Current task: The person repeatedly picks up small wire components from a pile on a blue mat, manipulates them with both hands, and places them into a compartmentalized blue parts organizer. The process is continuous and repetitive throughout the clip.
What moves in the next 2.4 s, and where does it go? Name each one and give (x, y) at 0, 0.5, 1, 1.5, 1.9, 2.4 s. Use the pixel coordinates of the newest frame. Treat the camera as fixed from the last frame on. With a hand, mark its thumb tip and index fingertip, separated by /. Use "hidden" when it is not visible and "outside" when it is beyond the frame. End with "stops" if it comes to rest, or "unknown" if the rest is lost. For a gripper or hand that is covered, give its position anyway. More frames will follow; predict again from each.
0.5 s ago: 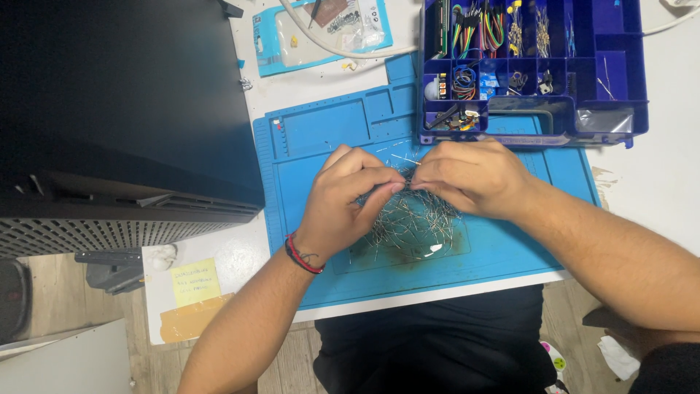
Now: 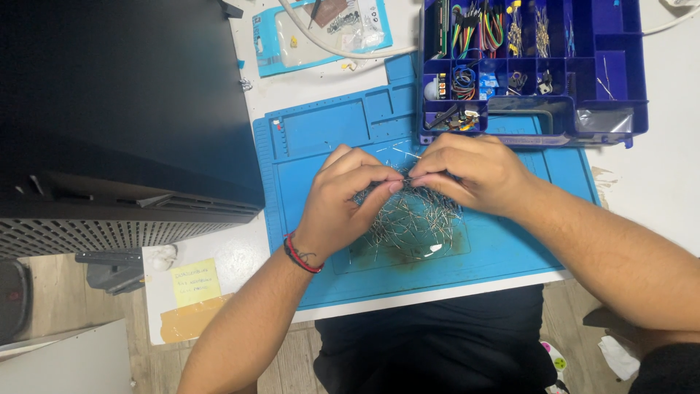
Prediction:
small wire component: (406, 181) (408, 186) (403, 177) (394, 169) (403, 169) (403, 174)
left hand: (398, 181)/(402, 179) (400, 184)/(405, 182) (396, 182)/(397, 178) (389, 170)/(393, 165) (392, 173)/(398, 168) (399, 178)/(401, 172)
right hand: (414, 174)/(410, 175) (414, 177)/(412, 181) (414, 171)/(406, 174) (417, 169)/(400, 173) (416, 165)/(406, 159) (411, 170)/(407, 150)

